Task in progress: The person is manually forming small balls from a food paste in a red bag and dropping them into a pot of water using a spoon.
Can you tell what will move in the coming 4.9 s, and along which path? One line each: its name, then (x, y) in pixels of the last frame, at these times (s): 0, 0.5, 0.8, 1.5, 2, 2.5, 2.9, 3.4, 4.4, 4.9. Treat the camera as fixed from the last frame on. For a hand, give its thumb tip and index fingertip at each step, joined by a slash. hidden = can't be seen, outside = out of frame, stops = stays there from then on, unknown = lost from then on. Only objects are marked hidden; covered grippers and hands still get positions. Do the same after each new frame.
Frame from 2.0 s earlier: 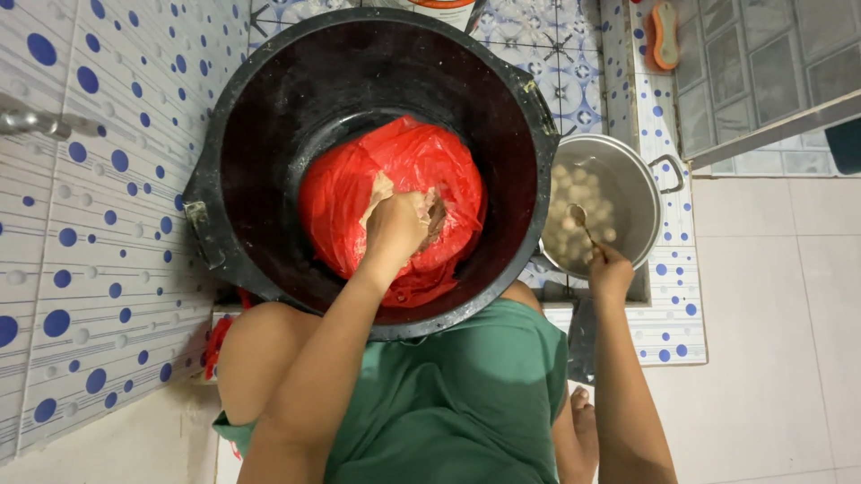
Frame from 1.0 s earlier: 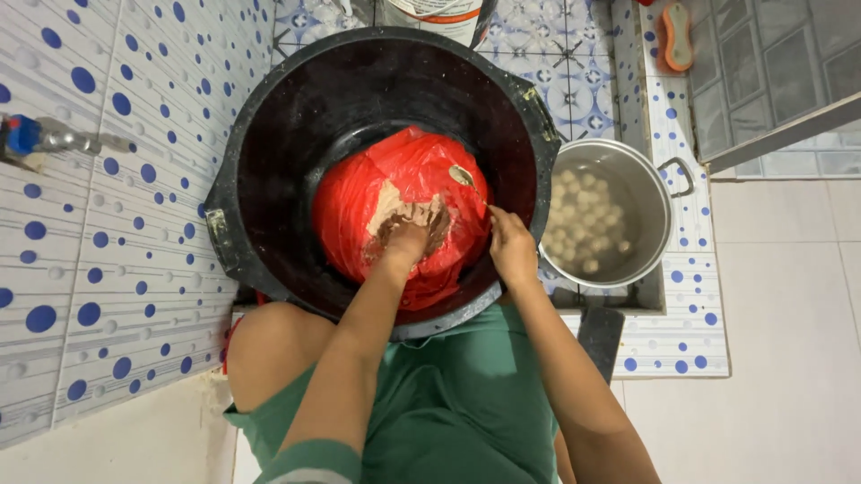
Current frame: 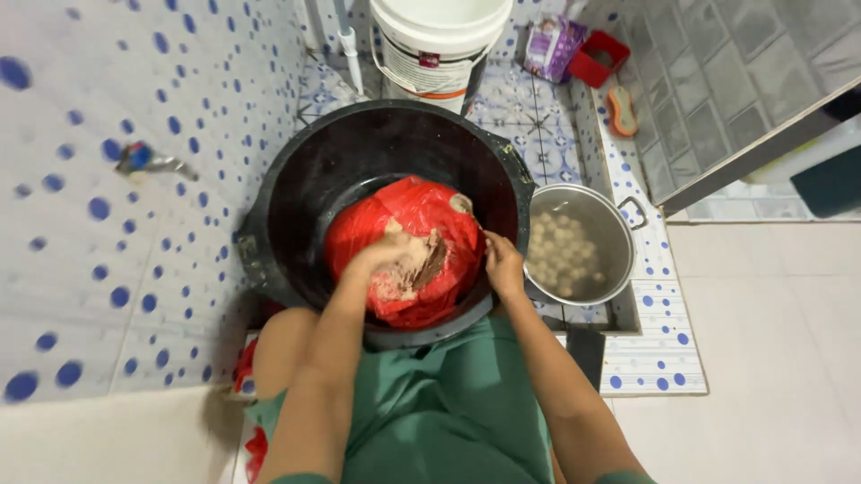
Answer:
gold metal spoon: (475, 222) (576, 330) (581, 354) (566, 342) (505, 325) (605, 312) (583, 305) (544, 258) (362, 294) (424, 303)
handful of beige paste: (406, 247) (322, 272) (312, 290) (344, 299) (333, 320) (335, 336) (366, 308) (390, 336) (276, 314) (303, 323)
left hand: (411, 256)/(412, 251) (318, 246)/(316, 249) (312, 253)/(303, 285) (339, 269)/(332, 279) (328, 280)/(316, 317) (335, 298)/(326, 331) (366, 273)/(353, 305) (396, 293)/(382, 321) (263, 275)/(265, 314) (296, 278)/(286, 308)
right hand: (489, 239)/(484, 231) (573, 352)/(561, 353) (579, 373)/(570, 374) (565, 371)/(560, 369) (524, 363)/(513, 359) (589, 332)/(576, 334) (585, 332)/(574, 333) (546, 288)/(537, 293) (363, 337)/(361, 332) (418, 330)/(416, 332)

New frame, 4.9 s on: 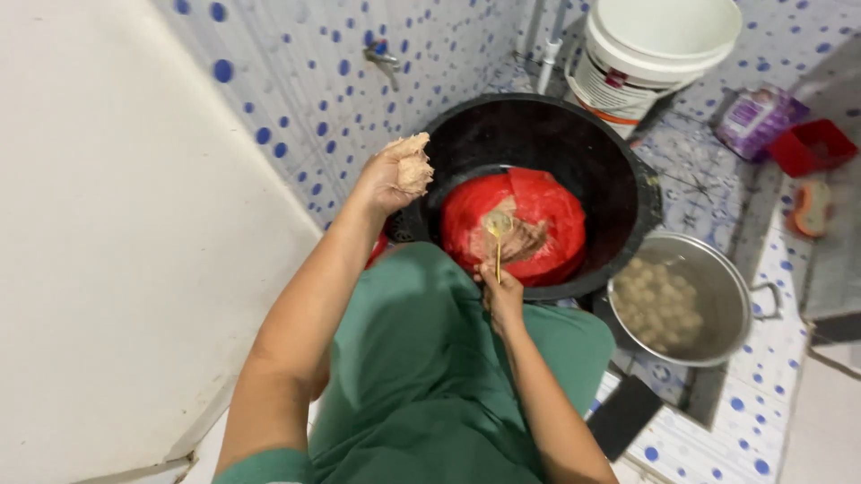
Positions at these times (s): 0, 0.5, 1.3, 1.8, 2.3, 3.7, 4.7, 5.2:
gold metal spoon: (499, 246) (592, 262) (636, 313) hidden hidden (581, 224) (590, 217) (552, 209)
handful of beige paste: (413, 168) (463, 210) (465, 226) (458, 210) (456, 217) (499, 219) (503, 208) (504, 203)
left hand: (426, 134)/(409, 150) (479, 198)/(473, 198) (478, 223)/(465, 213) (469, 199)/(455, 195) (451, 201)/(449, 210) (519, 218)/(514, 209) (522, 209)/(514, 209) (523, 206)/(522, 198)
right hand: (482, 263)/(479, 267) (581, 274)/(560, 277) (571, 332)/(566, 354) (538, 295)/(520, 325) unknown

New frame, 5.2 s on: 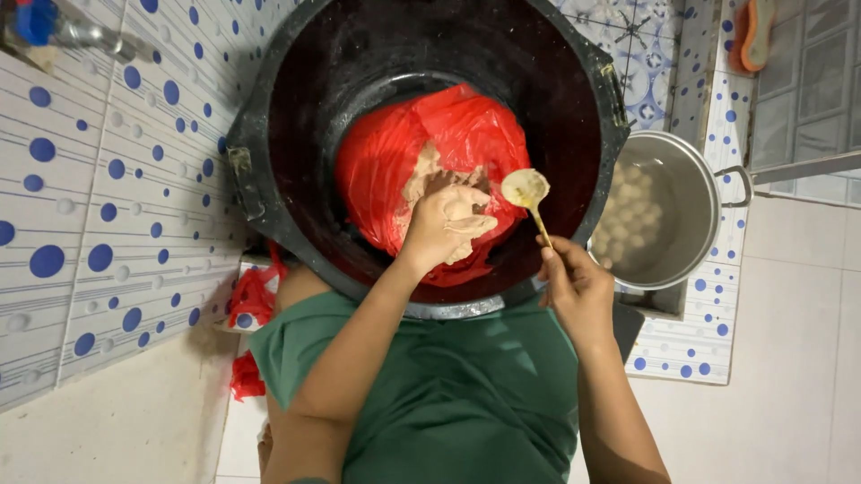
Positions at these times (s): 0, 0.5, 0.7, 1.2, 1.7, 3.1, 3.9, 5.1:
gold metal spoon: (537, 215) (529, 213) (513, 214) (491, 207) (492, 242) (546, 215) (498, 228) (525, 185)
handful of beige paste: (463, 219) (451, 216) (458, 216) (458, 229) hidden (439, 209) (419, 204) (453, 226)
small beige paste ball: hidden hidden hidden (453, 211) (472, 219) hidden hidden hidden
left hand: (494, 219)/(485, 202) (475, 204)/(470, 207) (491, 221)/(479, 195) (481, 211)/(471, 216) (463, 223)/(458, 220) (458, 181)/(439, 183) (431, 175)/(426, 171) (472, 226)/(460, 228)
right hand: (549, 252)/(542, 240) (550, 252)/(543, 239) (541, 252)/(537, 237) (526, 248)/(520, 231) (527, 269)/(515, 258) (563, 238)/(560, 236) (515, 251)/(507, 243) (528, 214)/(525, 204)

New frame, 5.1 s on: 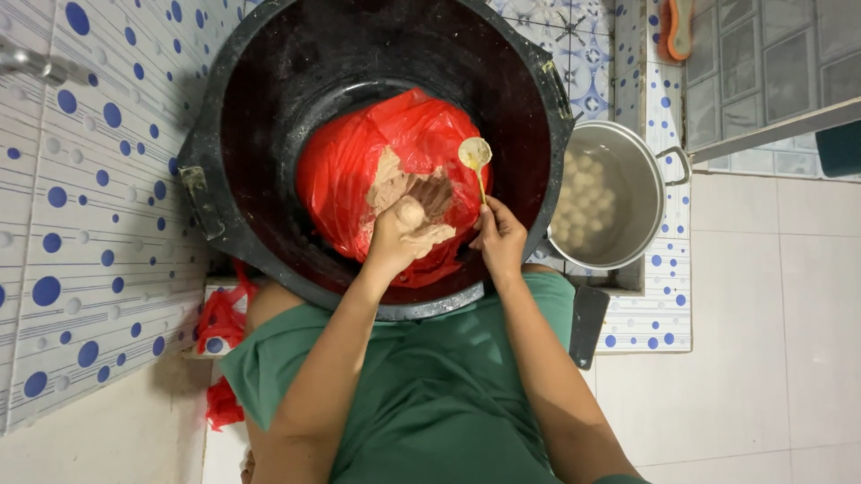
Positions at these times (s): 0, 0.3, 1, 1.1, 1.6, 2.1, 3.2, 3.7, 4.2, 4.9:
gold metal spoon: (480, 179) (482, 179) (483, 178) (482, 177) (483, 182) (484, 186) (487, 177) (483, 200) (467, 214) (526, 222)
handful of beige paste: (414, 225) (422, 228) (421, 230) (423, 226) (493, 189) (504, 152) (431, 215) (434, 218) (432, 228) (415, 227)
small beige paste ball: hidden hidden hidden hidden hidden hidden hidden hidden (424, 211) (510, 197)
left hand: (433, 223)/(422, 226) (443, 219)/(440, 214) (431, 219)/(434, 223) (447, 222)/(443, 214) (527, 192)/(519, 181) (581, 118)/(564, 95) (466, 214)/(451, 212) (463, 222)/(454, 198) (452, 196)/(449, 216) (427, 218)/(422, 222)
right hand: (485, 206)/(482, 197) (486, 206)/(483, 196) (486, 206)/(484, 196) (488, 206)/(485, 196) (497, 205)/(491, 208) (489, 208)/(487, 196) (491, 204)/(488, 195) (503, 235)/(499, 219) (496, 248)/(492, 234) (547, 252)/(541, 247)

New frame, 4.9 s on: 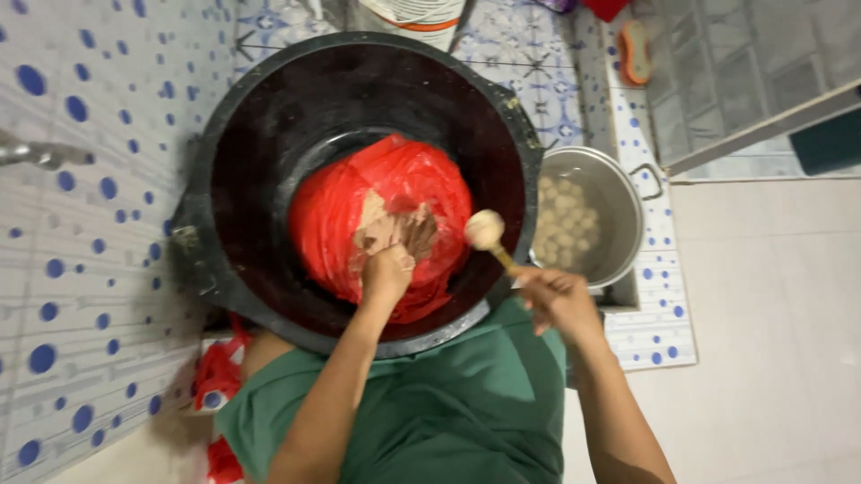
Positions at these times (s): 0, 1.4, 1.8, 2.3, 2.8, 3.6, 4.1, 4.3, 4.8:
gold metal spoon: (500, 253) (431, 301) (433, 288) (447, 220) (455, 218) stops
handful of beige paste: (398, 266) (405, 275) (381, 259) (375, 260) (391, 261) (402, 267) stops
left hand: (410, 257)/(405, 261) (420, 272)/(415, 254) (385, 237)/(384, 235) (400, 246)/(381, 246) (414, 247)/(405, 244) (421, 261)/(414, 253) (423, 259)/(415, 266) (431, 267)/(421, 258) (432, 270)/(420, 269)
right hand: (524, 281)/(518, 276) (455, 311)/(445, 307) (457, 301)/(448, 299) (465, 238)/(458, 228) (470, 236)/(464, 227) stops

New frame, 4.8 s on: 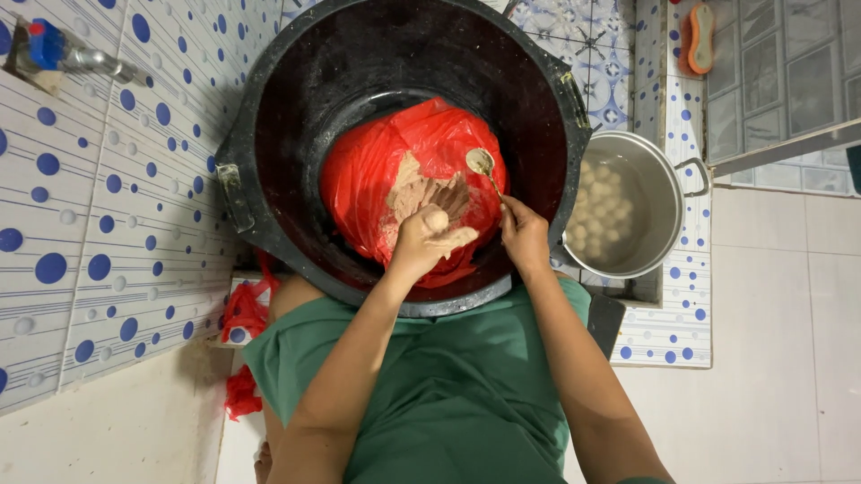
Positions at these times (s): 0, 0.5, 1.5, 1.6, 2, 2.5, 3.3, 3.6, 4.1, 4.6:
gold metal spoon: (492, 183) (489, 184) (467, 249) (498, 244) (607, 230) (603, 199) (445, 249) (435, 252) (446, 231) (433, 238)
small beige paste ball: (436, 219) (433, 223) (447, 228) (478, 222) (595, 213) hidden hidden hidden hidden hidden
left hand: (463, 232)/(452, 229) (467, 236)/(454, 216) (444, 231)/(436, 224) (439, 229)/(432, 225) (432, 228)/(428, 227) (435, 217)/(426, 220) (420, 190)/(406, 198) (418, 207)/(409, 205) (392, 176)/(424, 202) (392, 175)/(414, 192)
right hand: (504, 204)/(500, 197) (504, 208)/(498, 199) (496, 273)/(486, 267) (527, 272)/(519, 264) (615, 247)/(615, 245) (604, 227)/(603, 221) (461, 269)/(455, 262) (446, 277)/(443, 263) (472, 269)/(463, 251) (461, 272)/(448, 249)

